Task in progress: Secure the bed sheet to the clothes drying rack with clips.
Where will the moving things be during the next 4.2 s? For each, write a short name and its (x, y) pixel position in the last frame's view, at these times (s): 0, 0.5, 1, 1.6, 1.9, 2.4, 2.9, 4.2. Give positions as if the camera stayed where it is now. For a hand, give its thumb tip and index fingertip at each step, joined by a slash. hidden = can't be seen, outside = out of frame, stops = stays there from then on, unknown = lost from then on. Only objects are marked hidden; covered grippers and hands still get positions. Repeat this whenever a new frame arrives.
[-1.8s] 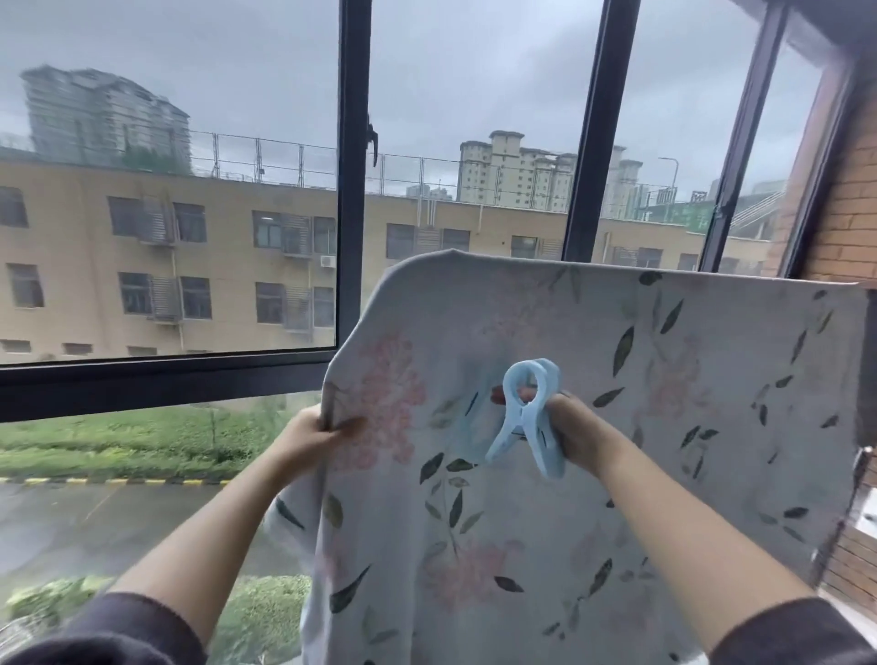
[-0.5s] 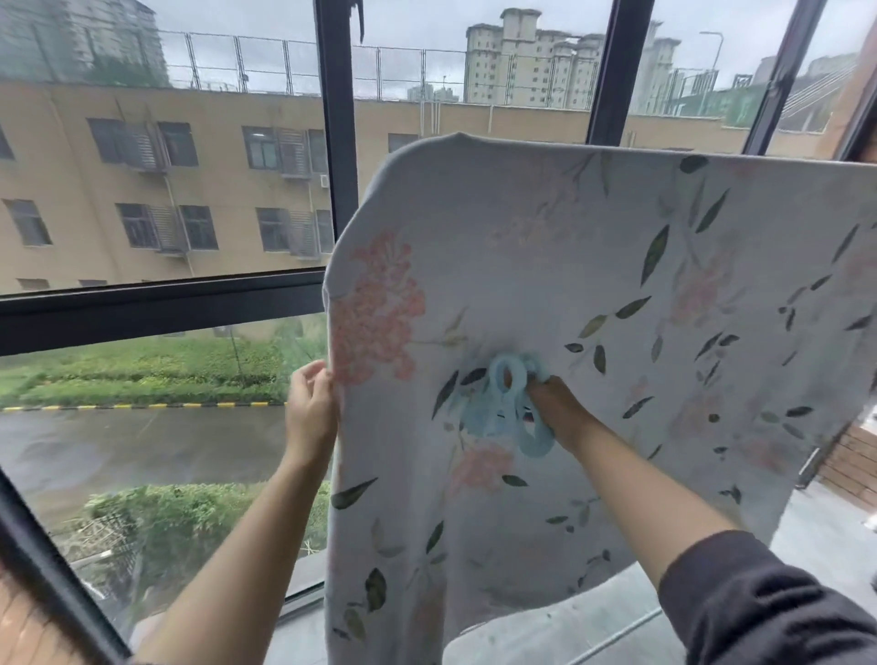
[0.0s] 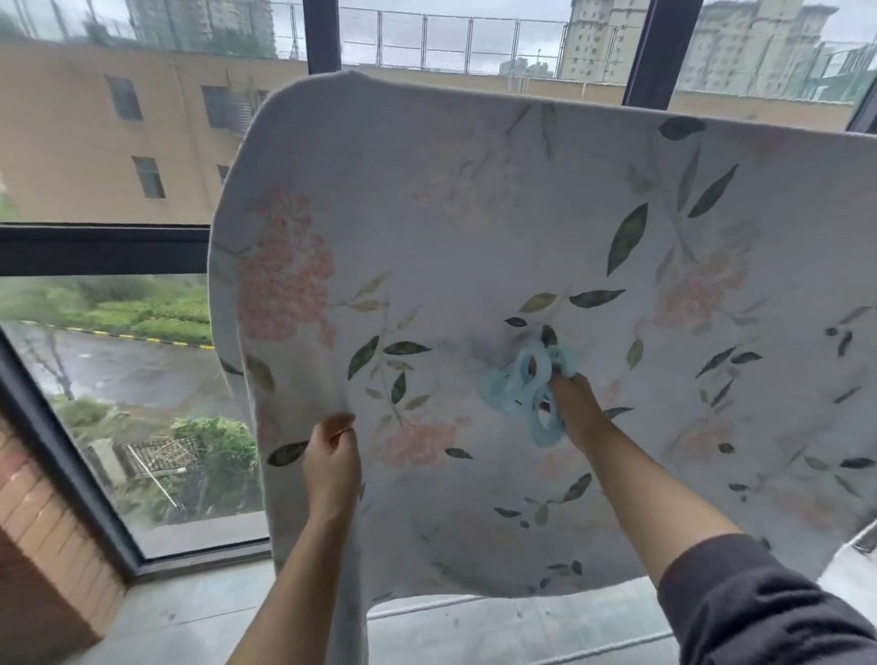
light blue plastic clip: (537, 392) (558, 432) (564, 455) (564, 503) (518, 479) (482, 382) (515, 214) (440, 4)
light blue plastic clip: (506, 387) (536, 425) (517, 439) (497, 404) (442, 380) (381, 287) (328, 14) (298, 22)
white floral bed sheet: (575, 350) (517, 327) (507, 323) stops
right hand: (538, 376)/(534, 385) (551, 398)/(555, 408) (545, 421)/(539, 437) (546, 484)/(561, 497) (498, 470)/(497, 460) (516, 397)/(471, 385) (570, 193)/(511, 208) outside

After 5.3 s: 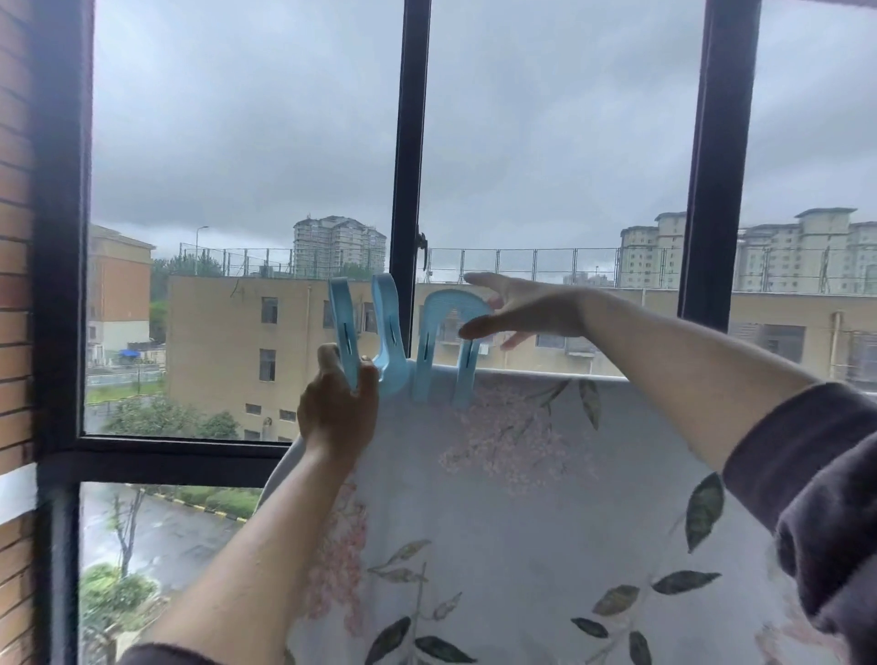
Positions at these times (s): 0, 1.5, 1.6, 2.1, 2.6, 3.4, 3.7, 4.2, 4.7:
light blue plastic clip: (370, 337) outside outside outside outside outside outside outside outside
white floral bed sheet: (575, 542) (575, 542) (575, 542) (575, 542) (575, 542) (575, 542) (575, 542) outside outside
left hand: (359, 360)/(340, 358) outside outside outside outside outside outside outside outside
right hand: (460, 333)/(459, 278) outside outside outside outside outside outside outside outside

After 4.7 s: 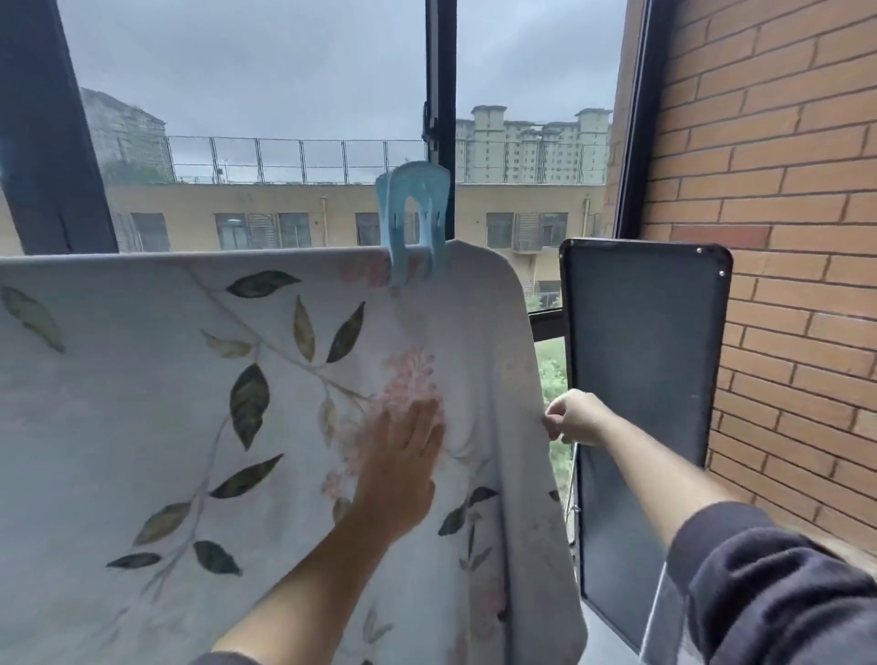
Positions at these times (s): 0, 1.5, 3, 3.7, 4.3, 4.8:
white floral bed sheet: (281, 473) (296, 498) outside (309, 540) (358, 535) (353, 547)
left hand: (415, 489)/(427, 434) (465, 539)/(453, 518) outside outside outside/(433, 635) outside/(435, 647)
right hand: (546, 422)/(547, 437) (497, 473)/(486, 479) outside outside (500, 624)/(492, 617) (497, 594)/(497, 579)

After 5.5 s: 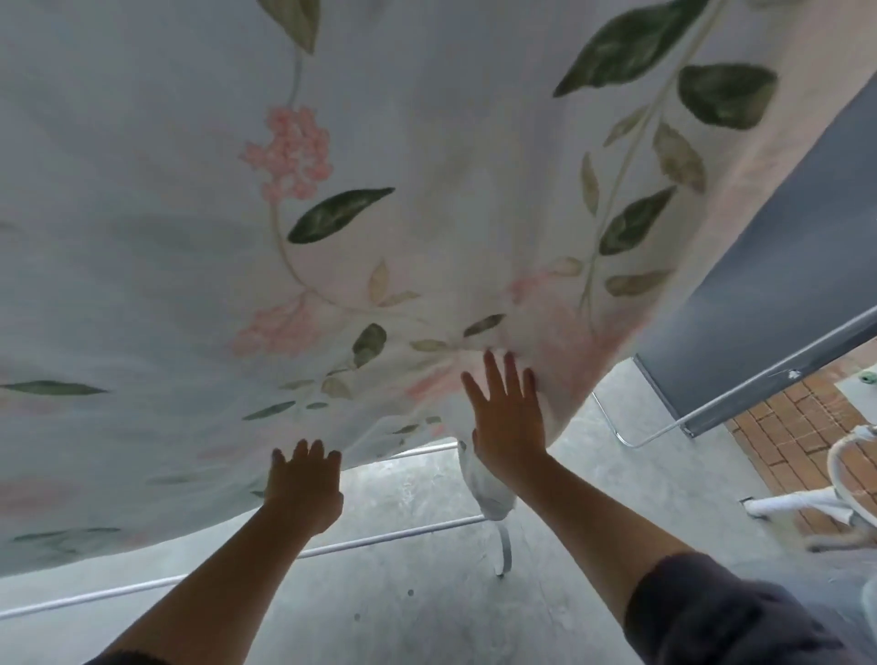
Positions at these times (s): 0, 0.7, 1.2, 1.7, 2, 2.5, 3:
white floral bed sheet: (356, 233) (104, 277) (148, 311) (267, 344) (260, 365) (170, 368) outside
left hand: (333, 485)/(332, 451) outside (124, 547)/(133, 536) (192, 470)/(200, 453) (213, 492)/(205, 488) (134, 546)/(143, 544) outside
right hand: (485, 428)/(473, 384) (167, 536)/(160, 489) (264, 533)/(288, 521) (335, 464)/(334, 459) (338, 471)/(337, 469) (236, 528)/(235, 528) outside

